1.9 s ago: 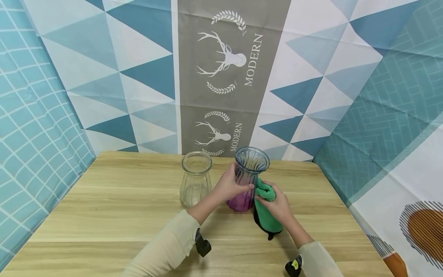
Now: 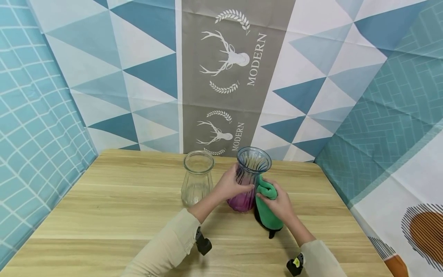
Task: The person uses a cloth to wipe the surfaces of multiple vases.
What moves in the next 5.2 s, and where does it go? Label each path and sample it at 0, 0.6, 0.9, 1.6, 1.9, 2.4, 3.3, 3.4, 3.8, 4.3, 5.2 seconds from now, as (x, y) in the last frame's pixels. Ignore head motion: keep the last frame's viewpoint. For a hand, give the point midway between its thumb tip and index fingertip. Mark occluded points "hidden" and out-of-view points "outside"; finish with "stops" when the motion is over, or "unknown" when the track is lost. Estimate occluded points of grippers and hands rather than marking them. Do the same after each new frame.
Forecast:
green cloth with black backing: (268, 207) (269, 205) (270, 196) (269, 199) (269, 202) (269, 208) (270, 197) (270, 197) (269, 199) (270, 206) (271, 207)
right hand: (257, 189) (260, 185) (263, 176) (260, 180) (259, 184) (257, 189) (263, 176) (262, 176) (260, 179) (257, 187) (258, 187)

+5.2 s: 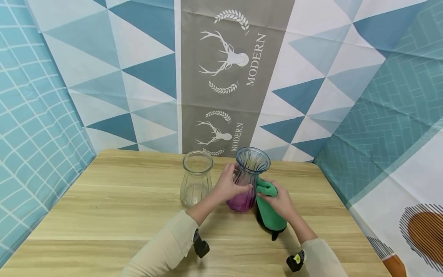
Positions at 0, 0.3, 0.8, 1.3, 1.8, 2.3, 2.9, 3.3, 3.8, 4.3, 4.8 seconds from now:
green cloth with black backing: (270, 208) (270, 202) (271, 196) (269, 201) (270, 208) (272, 211) (271, 200) (270, 195) (270, 201) (270, 205) (270, 211)
right hand: (257, 188) (258, 181) (260, 175) (257, 183) (255, 189) (255, 192) (259, 180) (261, 175) (258, 182) (256, 187) (256, 192)

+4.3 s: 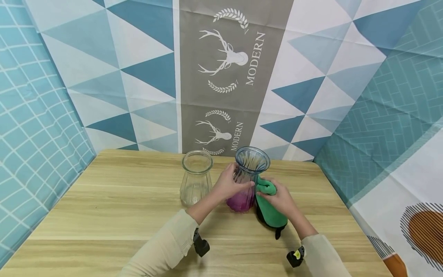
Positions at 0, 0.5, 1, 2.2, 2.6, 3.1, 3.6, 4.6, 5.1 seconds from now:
green cloth with black backing: (270, 205) (270, 210) (270, 201) (270, 201) (271, 205) (272, 211) (272, 212) (272, 193) (271, 194)
right hand: (256, 187) (256, 192) (259, 181) (257, 183) (255, 187) (256, 192) (255, 194) (264, 172) (261, 173)

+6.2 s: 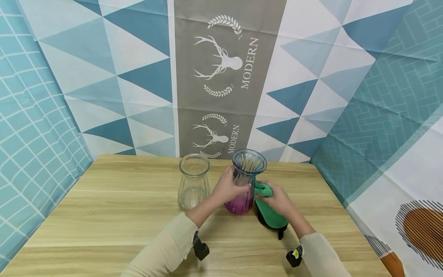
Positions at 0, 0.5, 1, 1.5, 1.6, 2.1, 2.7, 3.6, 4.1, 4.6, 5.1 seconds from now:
green cloth with black backing: (270, 207) (269, 212) (270, 204) (269, 196) (269, 196) (269, 200) (270, 208) (270, 206) (269, 195) (268, 198) (268, 204)
right hand: (253, 190) (253, 194) (255, 186) (259, 176) (259, 176) (255, 182) (253, 191) (255, 187) (257, 176) (255, 180) (253, 185)

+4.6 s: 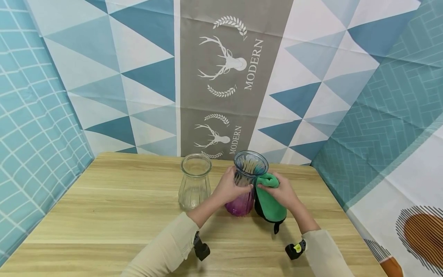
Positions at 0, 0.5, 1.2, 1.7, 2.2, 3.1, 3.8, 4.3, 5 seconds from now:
green cloth with black backing: (270, 199) (270, 205) (270, 209) (270, 202) (271, 196) (272, 206) (272, 208) (272, 199) (272, 200)
right hand: (257, 182) (255, 186) (254, 192) (258, 183) (260, 176) (256, 189) (256, 189) (260, 181) (259, 183)

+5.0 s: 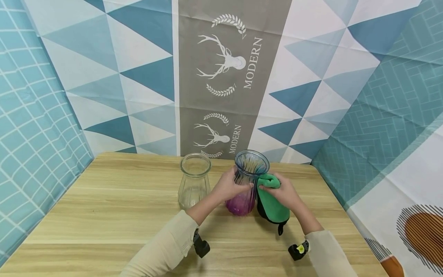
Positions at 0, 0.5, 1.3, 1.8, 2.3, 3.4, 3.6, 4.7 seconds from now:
green cloth with black backing: (272, 200) (272, 209) (272, 210) (271, 200) (271, 201) (273, 211) (273, 211) (274, 198)
right hand: (258, 182) (256, 190) (256, 190) (260, 180) (260, 180) (256, 192) (257, 191) (262, 178)

